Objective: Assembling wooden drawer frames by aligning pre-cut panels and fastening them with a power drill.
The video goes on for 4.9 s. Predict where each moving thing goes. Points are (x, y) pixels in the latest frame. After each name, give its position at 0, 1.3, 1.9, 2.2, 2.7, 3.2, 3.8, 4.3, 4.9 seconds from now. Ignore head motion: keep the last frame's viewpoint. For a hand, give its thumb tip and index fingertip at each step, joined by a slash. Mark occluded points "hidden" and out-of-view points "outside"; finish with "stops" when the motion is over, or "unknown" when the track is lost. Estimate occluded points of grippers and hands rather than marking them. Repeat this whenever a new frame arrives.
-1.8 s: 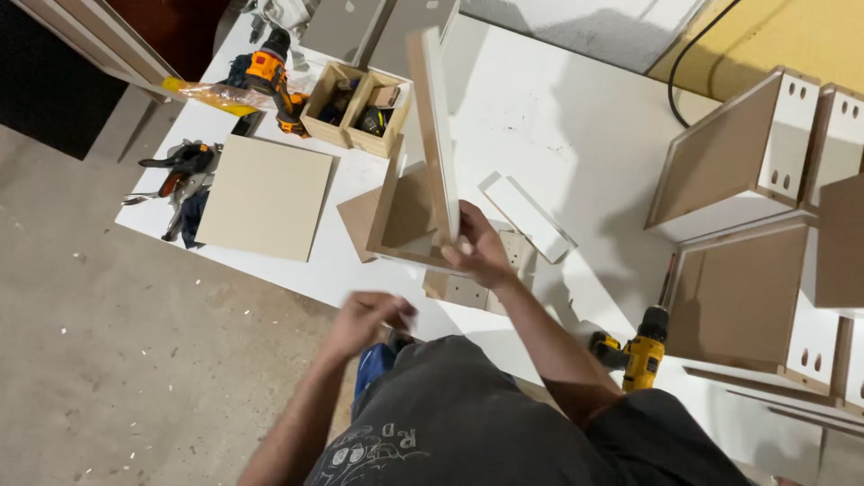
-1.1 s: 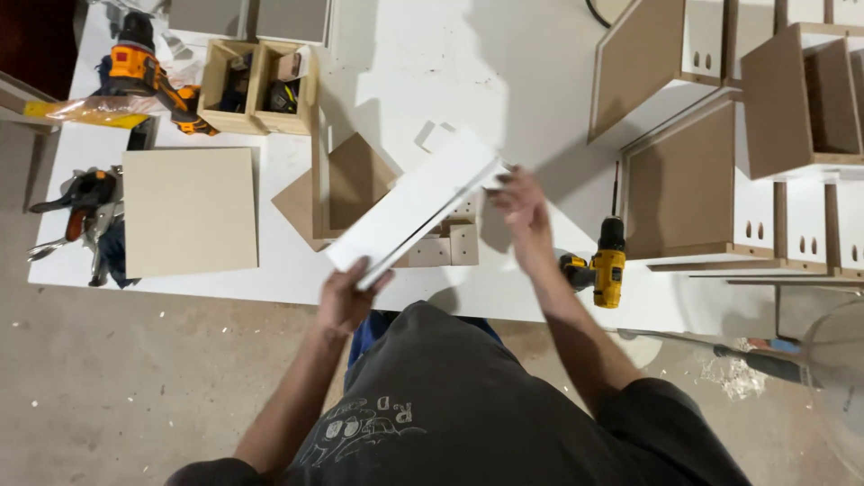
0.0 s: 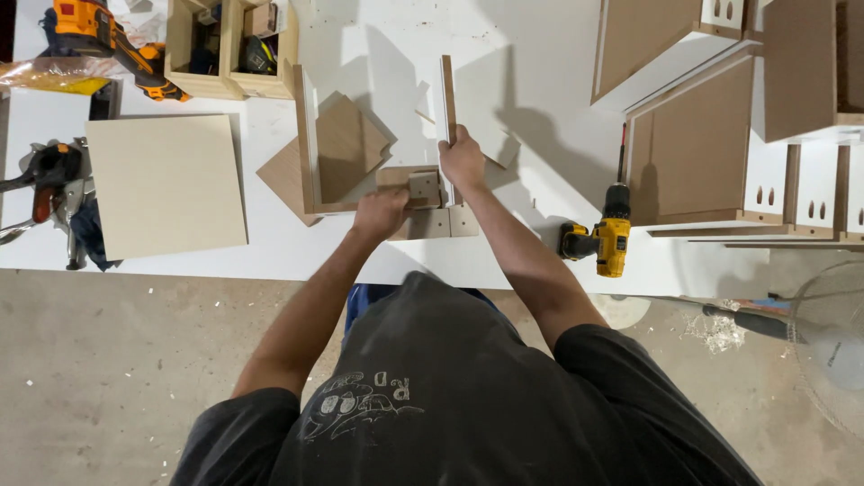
L-shaped partial drawer frame: (313, 203) (311, 207) (317, 202) (330, 218) (359, 242) stops
yellow cordless drill: (613, 240) (613, 240) (613, 240) (613, 240) (613, 240) (613, 240) (607, 242) (461, 318) (332, 386)
wooden corner jig with drilled blocks: (429, 203) (429, 203) (425, 203) (447, 197) (456, 200) stops
small dark screw: hidden hidden hidden hidden (533, 203) (505, 229) hidden hidden (365, 223)
left hand: (408, 214)/(403, 201) (407, 209)/(403, 210) (422, 206)/(415, 203) (431, 212)/(431, 202) (458, 212)/(451, 201) (502, 227)/(499, 219) (492, 247)/(489, 238) (418, 183)/(416, 180) (365, 210)/(364, 206)
right hand: (442, 142)/(450, 134) (435, 148)/(443, 147) (463, 147)/(465, 152) (476, 217)/(490, 206) (517, 210)/(524, 206) (508, 228)/(508, 232) (583, 233)/(606, 234) (449, 301)/(458, 303) (322, 366)/(333, 362)

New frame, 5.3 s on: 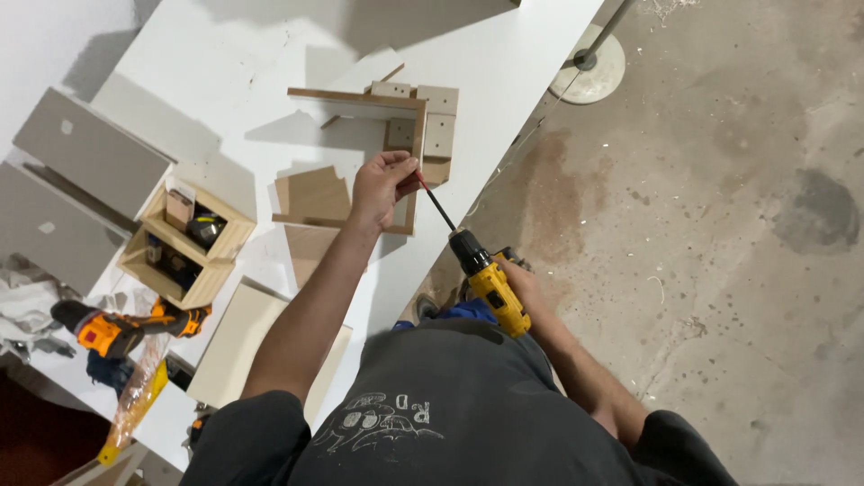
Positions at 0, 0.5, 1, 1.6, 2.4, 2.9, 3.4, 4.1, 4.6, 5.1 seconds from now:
white drawer side panel with brown edge: (356, 101) (346, 101) (341, 110) (347, 112) (347, 108) (350, 107) (350, 108) (352, 105) stops
L-shaped partial drawer frame: (406, 227) (406, 227) (397, 238) (397, 243) (399, 237) (398, 236) (397, 237) (397, 235) stops
yellow cordless drill: (494, 293) (484, 154) (486, 124) (494, 120) (494, 120) (494, 122) (461, 205) (447, 224) (440, 220) (437, 220)
small dark screw: (417, 171) (457, 22) outside (466, 4) outside (464, 38) (462, 79) (426, 129) (423, 127) (420, 133)
left hand: (413, 160)/(405, 154) (427, 92)/(411, 87) (421, 96)/(413, 88) (414, 104)/(417, 100) (423, 123)/(409, 107) stops
right hand: (489, 287)/(494, 255) (470, 155)/(479, 139) (472, 118)/(481, 109) (438, 152)/(454, 130) (414, 136)/(456, 125) (474, 141)/(514, 107) (474, 200)/(471, 186) (462, 216)/(456, 207) (457, 215)/(454, 212) (451, 213)/(454, 218)

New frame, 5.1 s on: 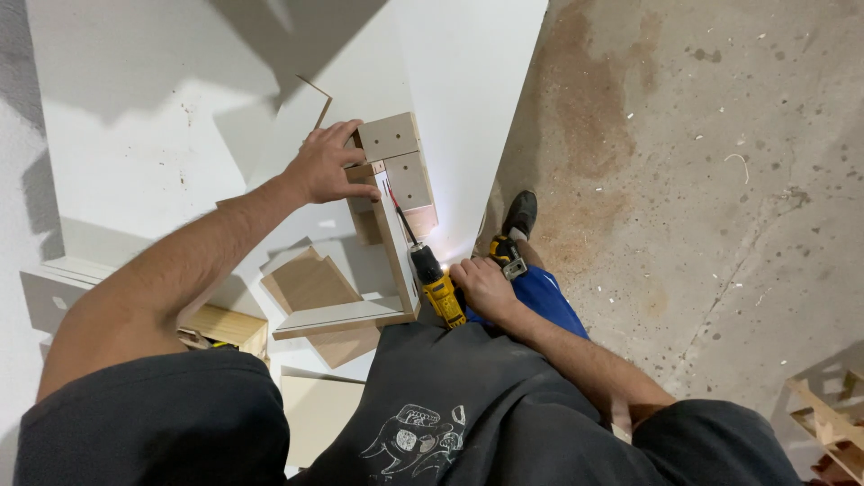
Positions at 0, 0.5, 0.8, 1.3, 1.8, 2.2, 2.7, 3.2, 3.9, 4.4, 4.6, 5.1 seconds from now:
yellow cordless drill: (440, 294) (439, 292) (439, 290) (440, 290) (447, 308) (520, 282) (468, 95) (466, 77) (461, 85) (504, 231) (503, 291) (478, 388)
small dark screw: hidden hidden hidden hidden hidden hidden hidden hidden hidden (338, 170) (351, 231) (410, 264)
left hand: (379, 197)/(359, 169) (379, 196)/(360, 167) (380, 196)/(361, 169) (380, 196)/(359, 170) (378, 192)/(356, 167) (382, 198)/(355, 162) outside outside outside (314, 158)/(311, 156) (338, 223)/(335, 219) (407, 260)/(396, 239)
right hand: (454, 273)/(460, 277) (455, 273)/(461, 275) (454, 271)/(460, 274) (456, 270)/(457, 267) (469, 292)/(455, 281) (525, 267)/(518, 263) (463, 95)/(452, 68) (456, 92)/(445, 82) (449, 109)/(438, 85) (488, 231)/(484, 219) (490, 284)/(486, 268) (492, 364)/(476, 352)

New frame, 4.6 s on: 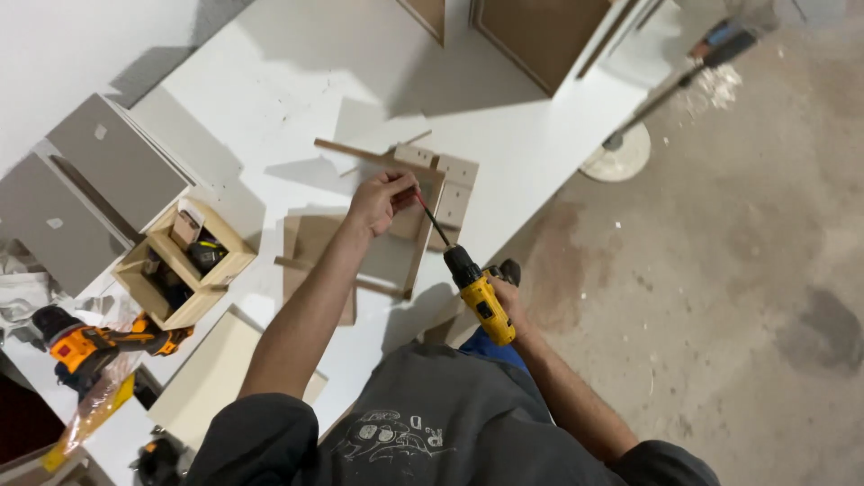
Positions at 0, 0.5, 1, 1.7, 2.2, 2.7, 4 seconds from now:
L-shaped partial drawer frame: (405, 293) (405, 293) (401, 293) (393, 291) (387, 297) stops
yellow cordless drill: (483, 304) (432, 364) (433, 322) (435, 299) (429, 294) stops
small dark screw: (414, 189) (434, 240) (448, 202) (439, 191) (437, 189) (435, 190) hidden
left hand: (412, 177)/(408, 176) (438, 231)/(434, 218) (448, 171)/(437, 162) (436, 193)/(438, 170) (426, 192)/(428, 173) stops
right hand: (473, 297)/(476, 285) (450, 355)/(444, 335) (455, 318)/(452, 304) (454, 292)/(451, 282) (451, 287)/(447, 276) (449, 284)/(446, 286) (451, 282)/(449, 285)

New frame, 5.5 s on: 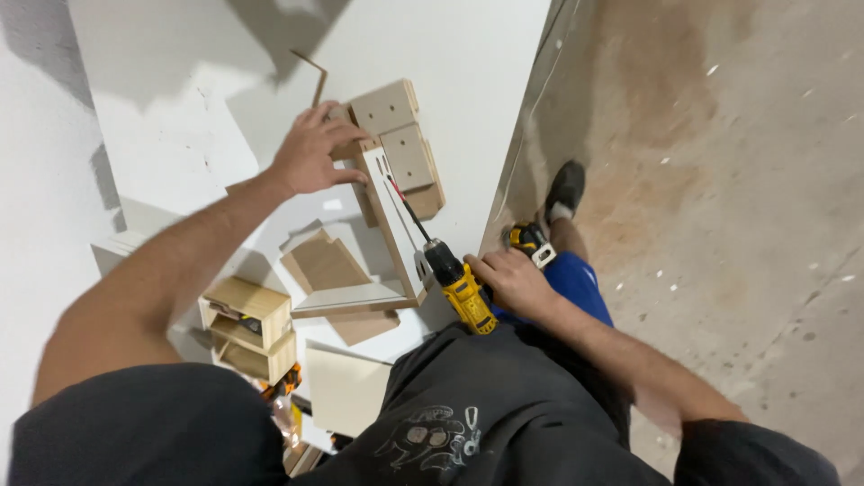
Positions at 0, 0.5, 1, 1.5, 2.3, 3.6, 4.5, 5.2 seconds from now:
white drawer side panel with brown edge: (297, 169) (319, 149) (321, 146) (324, 151) (326, 155) (287, 172) (314, 165) (318, 167)
L-shaped partial drawer frame: (409, 297) (413, 292) (410, 294) (413, 294) (415, 294) (416, 293) (394, 312) (395, 302)
yellow cordless drill: (463, 294) (498, 253) (497, 248) (495, 244) (491, 244) outside outside outside
wooden corner jig with drilled blocks: (390, 151) (390, 151) (390, 151) (390, 151) (390, 151) (390, 151) (390, 151) (416, 184)
left hand: (368, 186)/(365, 138) (364, 181)/(360, 131) (362, 181)/(360, 132) (366, 183)/(363, 136) (368, 186)/(364, 137) (370, 185)/(349, 142) (405, 242)/(399, 224) (416, 207)/(415, 202)
right hand: (478, 269)/(467, 257) (485, 262)/(464, 244) (475, 250)/(459, 238) (477, 252)/(461, 240) (484, 264)/(464, 245) (527, 213)/(531, 197) outside (371, 187)/(362, 201)

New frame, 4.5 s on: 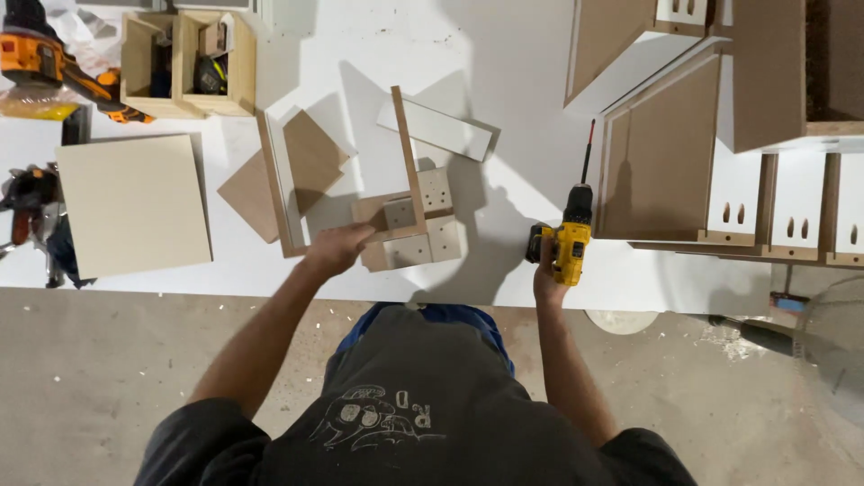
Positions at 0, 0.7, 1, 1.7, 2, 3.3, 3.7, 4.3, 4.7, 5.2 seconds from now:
white drawer side panel with brown edge: (408, 158) (406, 161) (410, 156) (403, 160) (405, 159) (354, 80) (373, 123) (405, 159) stops
L-shaped partial drawer frame: (293, 246) (283, 228) (278, 227) (269, 228) (270, 226) (231, 216) (198, 159) (250, 111) (263, 104) (271, 89)
yellow cordless drill: (571, 247) (542, 244) stops
thin brown notched board: (282, 175) (282, 175) (282, 175) (282, 175) (282, 175) (282, 175) (282, 175) (282, 175) (290, 165) (311, 145)
left hand: (363, 243)/(372, 232) (382, 236)/(384, 232) (384, 232)/(383, 236) (380, 238)/(382, 232) (384, 237)/(391, 223) (260, 191)/(260, 156) (248, 148)/(254, 134) (217, 155)/(210, 144) (266, 200)/(246, 158) (270, 152)/(266, 125)
right hand: (546, 237)/(562, 233) (403, 212)/(390, 205) (396, 214)/(402, 209) (392, 211)/(409, 214) (396, 210)/(412, 214) (376, 118)/(394, 72) (370, 155)/(377, 142) (398, 176)/(405, 171) stops

